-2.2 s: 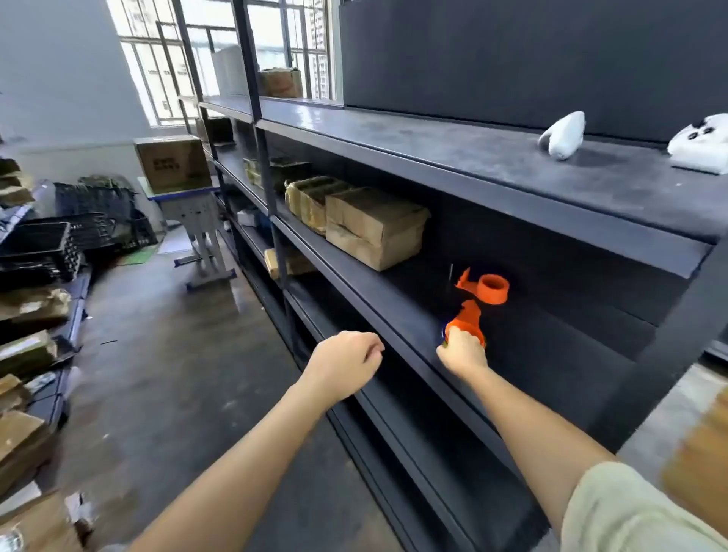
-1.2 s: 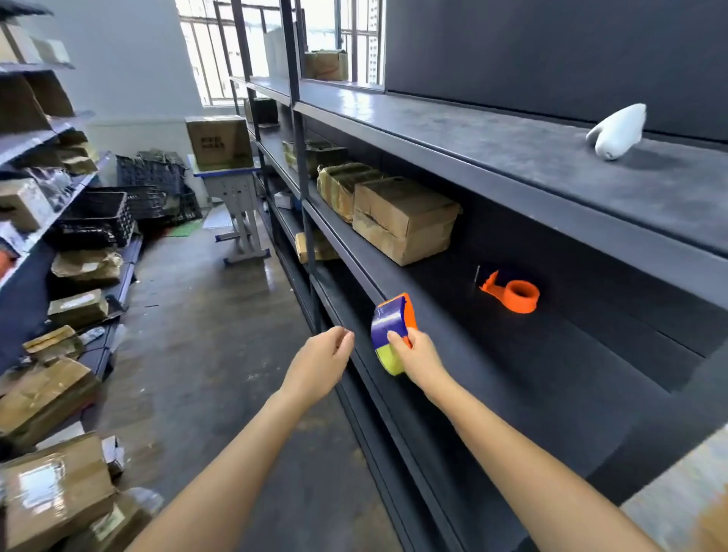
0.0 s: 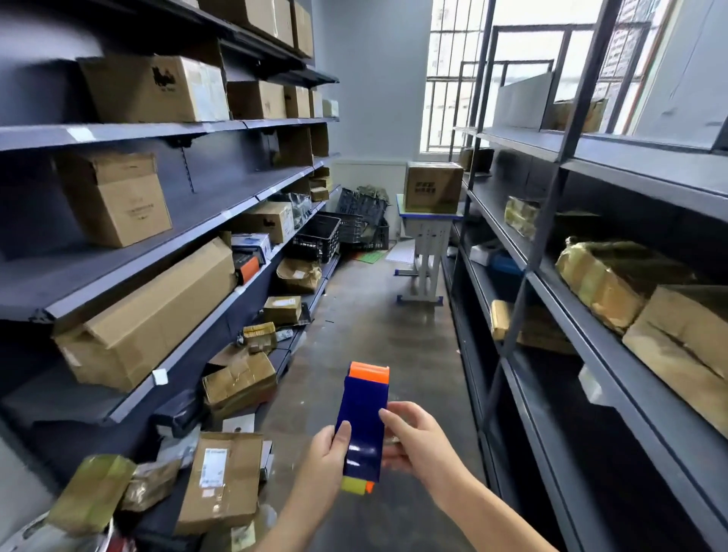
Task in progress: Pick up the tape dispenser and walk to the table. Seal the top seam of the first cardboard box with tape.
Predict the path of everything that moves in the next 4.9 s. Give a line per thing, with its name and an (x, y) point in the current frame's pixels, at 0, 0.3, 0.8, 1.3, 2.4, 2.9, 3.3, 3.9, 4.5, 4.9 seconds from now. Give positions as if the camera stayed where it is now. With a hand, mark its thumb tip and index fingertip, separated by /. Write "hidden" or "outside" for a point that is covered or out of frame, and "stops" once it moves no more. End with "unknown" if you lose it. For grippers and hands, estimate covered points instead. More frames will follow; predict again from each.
orange and blue tape dispenser: (363, 423) (353, 297) (368, 214) (361, 184) (373, 146) (391, 147) (407, 152) (415, 157) stops
left hand: (345, 419)/(362, 435) (353, 317)/(360, 332) (365, 229)/(366, 245) (360, 191)/(358, 208) (374, 155)/(374, 163) (397, 159)/(398, 165) (411, 165)/(409, 165) (416, 174)/(421, 175) (411, 175)/(416, 175) (408, 177)/(413, 175)
right hand: (380, 413)/(375, 409) (368, 315)/(368, 315) (373, 230)/(373, 233) (365, 196)/(365, 199) (379, 160)/(377, 158) (400, 163)/(402, 162) (416, 163)/(421, 164) (420, 171)/(425, 169) (400, 183)/(410, 182) (407, 181)/(413, 175)

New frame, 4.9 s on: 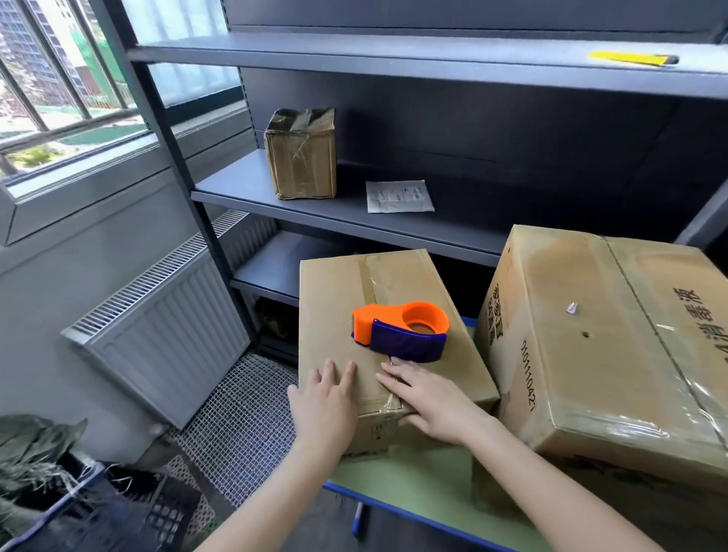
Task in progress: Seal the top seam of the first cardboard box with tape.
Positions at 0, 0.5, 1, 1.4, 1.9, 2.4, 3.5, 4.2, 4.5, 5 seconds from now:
orange and blue tape dispenser: (402, 330) (402, 330) (402, 330) (402, 330) (402, 330) (402, 330) (368, 278) (294, 247) stops
medium cardboard box with red stripe: (387, 347) (400, 355) (400, 353) (384, 357) (393, 355) stops
left hand: (353, 390)/(355, 359) (322, 364)/(358, 333) (335, 398)/(361, 342) (387, 410)/(399, 363) (382, 394)/(384, 346) (417, 334)/(412, 314) (335, 293)/(347, 293) (310, 269)/(313, 274) (309, 270)/(308, 273) (302, 274)/(300, 279)
right hand: (396, 415)/(374, 365) (362, 386)/(385, 356) (340, 427)/(375, 351) (443, 432)/(419, 354) (422, 411)/(426, 361) (463, 342)/(466, 339) (399, 306)/(397, 285) (351, 293)/(348, 244) (344, 287)/(344, 245) (349, 271)/(330, 237)

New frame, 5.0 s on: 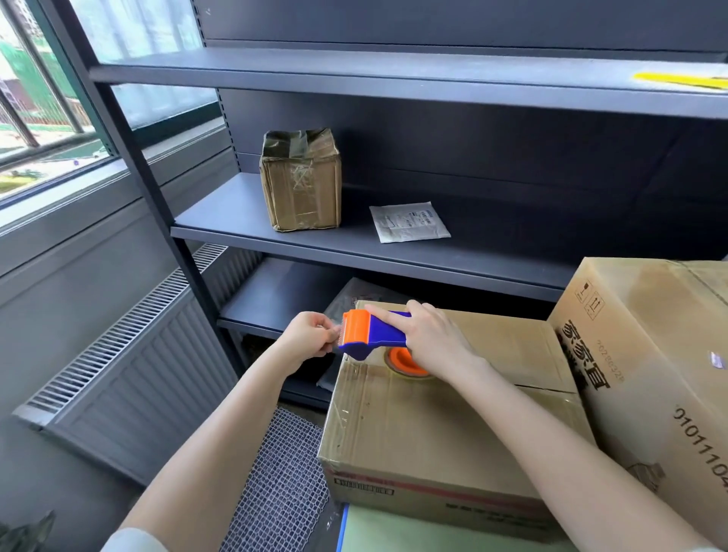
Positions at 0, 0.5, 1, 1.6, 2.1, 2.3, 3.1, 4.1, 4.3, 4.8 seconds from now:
orange and blue tape dispenser: (382, 337) (412, 356) (395, 348) (398, 352) (400, 355) (395, 350) (433, 369) (482, 385) (438, 378) (465, 382)
medium cardboard box with red stripe: (449, 412) (449, 412) (449, 412) (449, 412) (449, 412) (445, 414) (450, 430) (448, 430) (415, 421) (423, 433)
left hand: (335, 331)/(335, 339) (321, 341)/(321, 347) (318, 346)/(321, 354) (334, 366)/(336, 365) (381, 398)/(360, 340) (373, 396)/(354, 340) (365, 397)/(353, 346) (396, 403)/(362, 352) (360, 402)/(328, 356) (363, 401)/(336, 355)
right hand: (397, 327)/(371, 289) (424, 328)/(390, 306) (406, 338)/(382, 306) (404, 345)/(382, 310) (401, 341)/(380, 310) (399, 331)/(376, 309) (423, 348)/(395, 319) (471, 352)/(433, 329) (431, 350)/(396, 325) (450, 346)/(412, 325)

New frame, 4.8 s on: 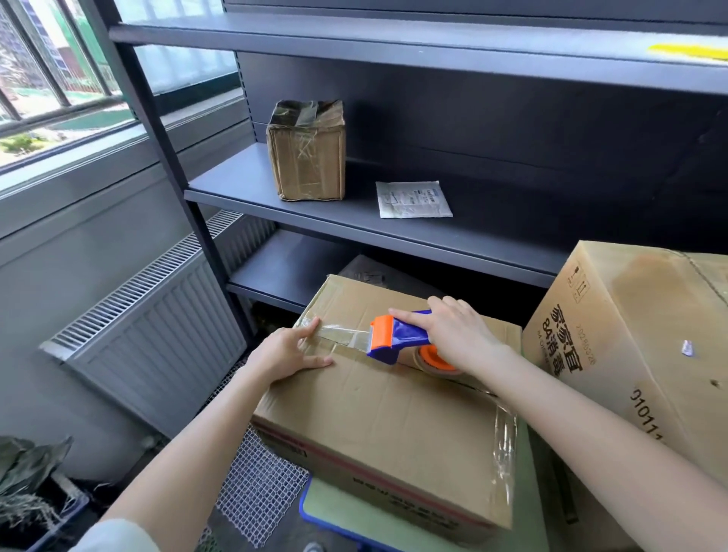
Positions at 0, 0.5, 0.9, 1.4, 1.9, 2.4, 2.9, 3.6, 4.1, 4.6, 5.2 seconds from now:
orange and blue tape dispenser: (407, 338) (454, 359) (445, 370) (435, 358) (428, 342) (512, 361) (511, 362) (470, 351) (494, 371) (548, 387) (535, 395)
medium cardboard box with red stripe: (392, 398) (389, 399) (396, 401) (385, 393) (376, 384) (378, 387) (377, 387) (347, 375) (357, 377) stops
large cardboard box with Chinese print: (643, 366) (643, 366) (643, 366) (643, 366) (643, 366) (709, 426) outside stops
left hand: (334, 361)/(317, 318) (334, 361)/(319, 318) (351, 367)/(331, 319) (378, 383)/(372, 330) (367, 371)/(357, 325) (374, 376)/(362, 329) (487, 403)/(432, 335) (430, 398)/(400, 324) (443, 411)/(415, 334) (444, 413)/(417, 336) (497, 419)/(449, 333)
right hand: (418, 314)/(384, 292) (470, 333)/(431, 307) (458, 342)/(422, 319) (450, 333)/(417, 306) (446, 316)/(405, 295) (537, 343)/(492, 313) (526, 347)/(493, 312) (493, 332)/(454, 302) (517, 362)/(481, 323) (576, 375)/(534, 334) (556, 379)/(517, 343)

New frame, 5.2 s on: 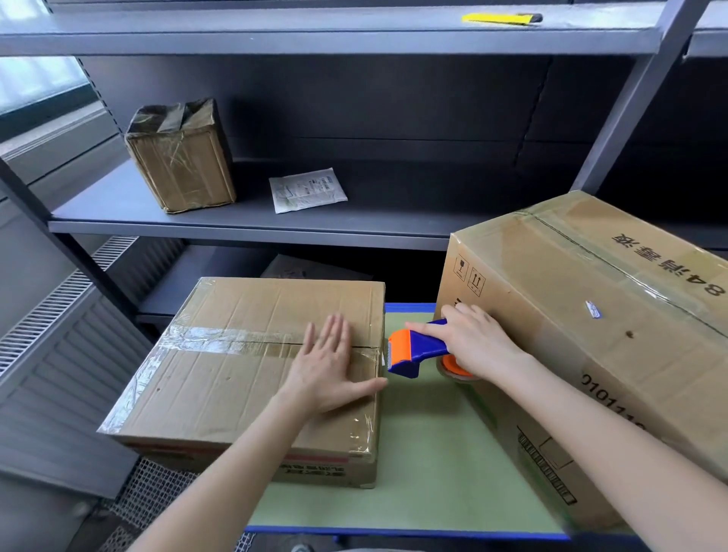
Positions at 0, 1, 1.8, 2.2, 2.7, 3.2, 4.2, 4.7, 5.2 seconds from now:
orange and blue tape dispenser: (424, 348) (414, 349) (380, 356) (389, 351) (389, 334) (353, 276) (302, 316) (305, 310) (320, 315)
medium cardboard box with red stripe: (256, 373) (227, 368) (226, 364) (225, 365) (226, 365) (219, 366) (227, 372) (308, 373) (344, 376)
large cardboard box with Chinese print: (586, 341) (586, 341) (559, 326) (541, 332) stops
left hand: (388, 379)/(345, 311) (343, 374)/(337, 315) (345, 376)/(341, 328) (342, 383)/(338, 338) (346, 383)/(336, 381) (308, 356)/(303, 338) (183, 337)/(163, 323) (203, 378)/(200, 352) (213, 385)/(239, 337)
right hand: (439, 330)/(402, 305) (428, 327)/(391, 309) (385, 342)/(361, 325) (386, 346)/(377, 338) (411, 335)/(388, 303) (347, 290)/(365, 245) (310, 349)/(298, 310) (323, 337)/(306, 302) (279, 395)/(279, 347)

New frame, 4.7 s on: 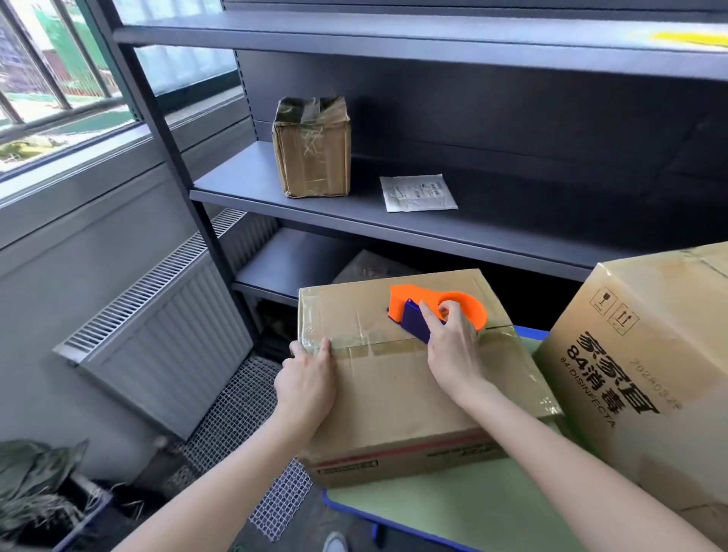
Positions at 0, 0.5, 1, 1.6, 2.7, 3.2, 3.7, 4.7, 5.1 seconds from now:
orange and blue tape dispenser: (432, 312) (446, 320) (446, 320) (446, 320) (427, 304) (436, 310) (428, 345) (415, 412) (404, 412)
medium cardboard box with red stripe: (419, 373) (453, 382) (450, 386) (429, 371) (437, 368) stops
left hand: (326, 356)/(323, 331) (334, 364)/(361, 325) (342, 388)/(373, 330) (392, 440)/(387, 370) (374, 318)/(391, 305) (393, 310)/(402, 311) (386, 341)/(393, 352) (309, 370)/(307, 390) (310, 371)/(305, 395)
right hand: (439, 341)/(428, 304) (396, 388)/(401, 342) (339, 405)/(378, 350) (424, 457)/(398, 385) (457, 312)/(442, 275) (455, 319)/(442, 271) (443, 343)/(430, 299) (440, 384)/(395, 351) (434, 386)/(388, 349)

